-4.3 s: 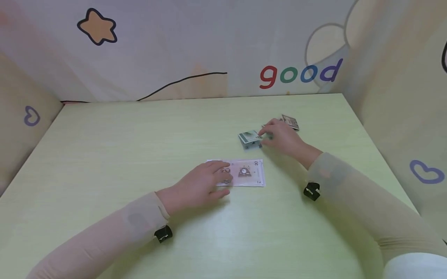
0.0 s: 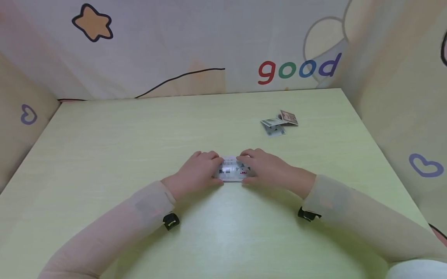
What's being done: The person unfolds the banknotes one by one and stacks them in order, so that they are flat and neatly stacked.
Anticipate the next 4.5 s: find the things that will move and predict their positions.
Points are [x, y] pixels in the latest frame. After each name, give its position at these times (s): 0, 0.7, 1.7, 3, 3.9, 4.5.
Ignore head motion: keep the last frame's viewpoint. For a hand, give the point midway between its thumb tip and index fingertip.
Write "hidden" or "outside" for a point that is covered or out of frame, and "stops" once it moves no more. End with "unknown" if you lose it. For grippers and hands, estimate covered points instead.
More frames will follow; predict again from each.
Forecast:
left hand: [225, 171] [230, 182] [234, 190] [234, 192] [232, 190] [230, 184]
right hand: [240, 169] [244, 178] [237, 178] [239, 177] [253, 145] [280, 124]

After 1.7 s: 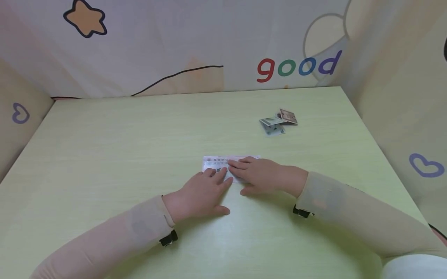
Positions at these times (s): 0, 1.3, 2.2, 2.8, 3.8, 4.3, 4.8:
green toy banknote: [272, 125] [272, 125] [272, 125] [272, 125] [265, 128] [257, 131] [243, 147]
left hand: [232, 191] [233, 193] [231, 191] [228, 185] [226, 184] [226, 175] [226, 144]
right hand: [236, 178] [237, 177] [252, 144] [279, 123] [278, 121] [271, 119] [257, 130]

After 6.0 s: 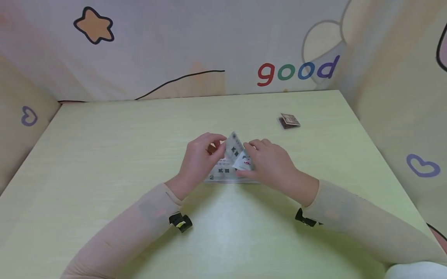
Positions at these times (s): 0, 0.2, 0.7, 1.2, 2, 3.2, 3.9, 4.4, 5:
green toy banknote: [237, 153] [237, 153] [234, 154] [232, 161] [233, 167] stops
left hand: [228, 144] [227, 144] [224, 149] [226, 161] [224, 167] [235, 188] [235, 192] stops
right hand: [242, 159] [243, 159] [245, 156] [242, 160] [245, 172] [243, 180] [239, 172] stops

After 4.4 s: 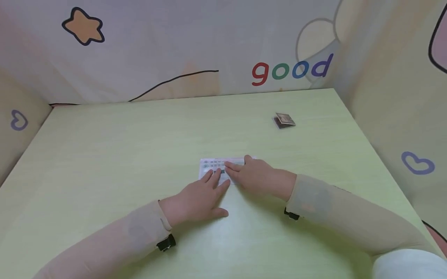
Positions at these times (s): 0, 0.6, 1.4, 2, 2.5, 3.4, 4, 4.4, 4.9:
brown toy banknote: [284, 120] [284, 120] [284, 120] [282, 120] [282, 120] [270, 127] [240, 159] [235, 164] [231, 157]
left hand: [230, 193] [228, 193] [228, 197] [227, 190] [225, 187] [224, 172] [230, 147] [228, 152] [224, 148]
right hand: [235, 173] [234, 176] [236, 170] [277, 126] [281, 126] [277, 116] [247, 141] [238, 145] [239, 166]

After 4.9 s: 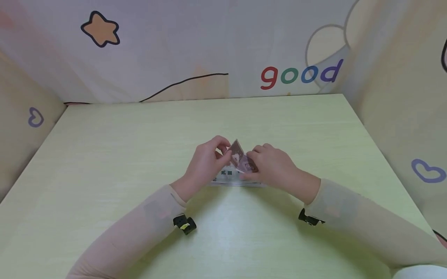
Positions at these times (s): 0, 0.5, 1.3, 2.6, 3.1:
brown toy banknote: [240, 158] [237, 160] [235, 165] [235, 172] [231, 173]
left hand: [233, 149] [230, 155] [228, 168] [231, 190] [232, 191]
right hand: [247, 168] [246, 162] [244, 166] [249, 179] [241, 178]

